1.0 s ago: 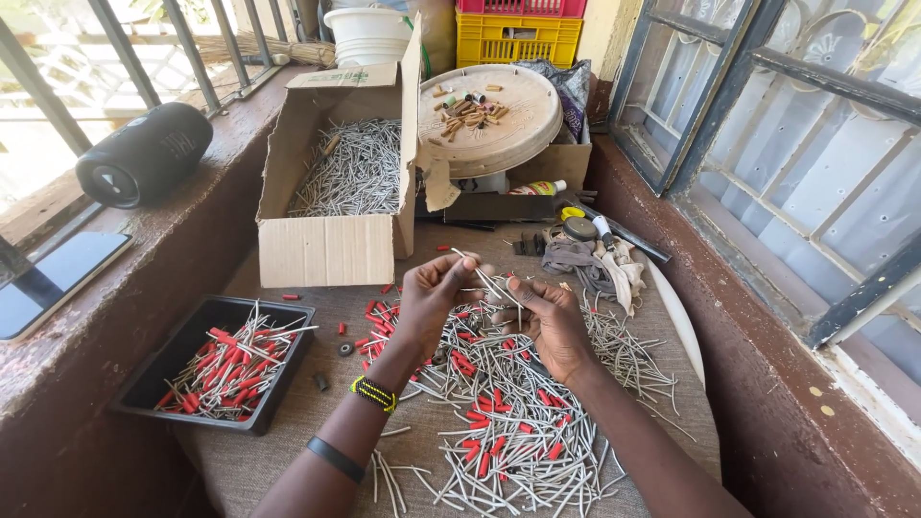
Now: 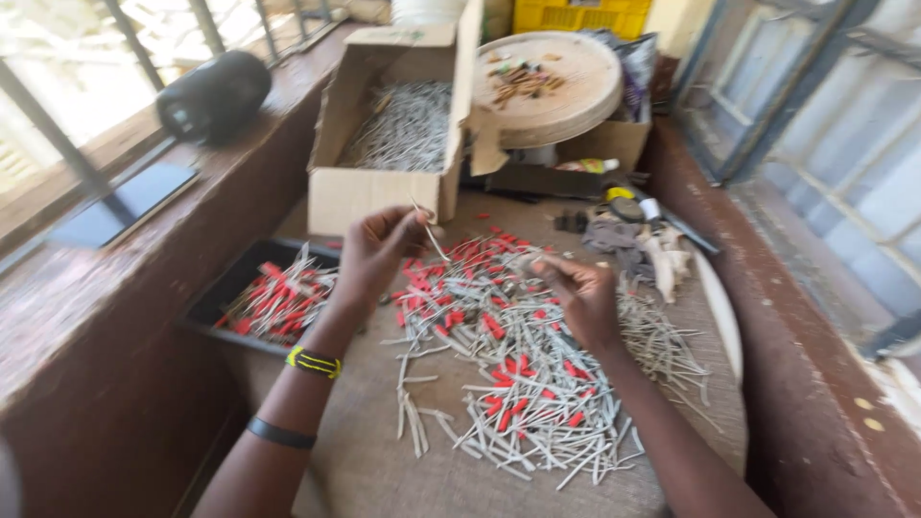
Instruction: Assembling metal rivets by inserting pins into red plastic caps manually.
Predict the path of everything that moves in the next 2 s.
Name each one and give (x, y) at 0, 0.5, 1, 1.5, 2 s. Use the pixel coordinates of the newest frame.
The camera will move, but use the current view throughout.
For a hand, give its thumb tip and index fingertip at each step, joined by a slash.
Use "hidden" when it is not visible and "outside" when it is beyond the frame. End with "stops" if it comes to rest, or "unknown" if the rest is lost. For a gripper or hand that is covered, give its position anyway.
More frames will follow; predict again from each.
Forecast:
left hand: (426, 213)/(433, 216) (311, 248)/(305, 250) (493, 266)/(503, 263) (482, 269)/(496, 270) (505, 267)/(513, 259)
right hand: (541, 269)/(535, 261) (526, 271)/(519, 264) (573, 254)/(560, 253) (552, 267)/(544, 254) (565, 253)/(565, 247)

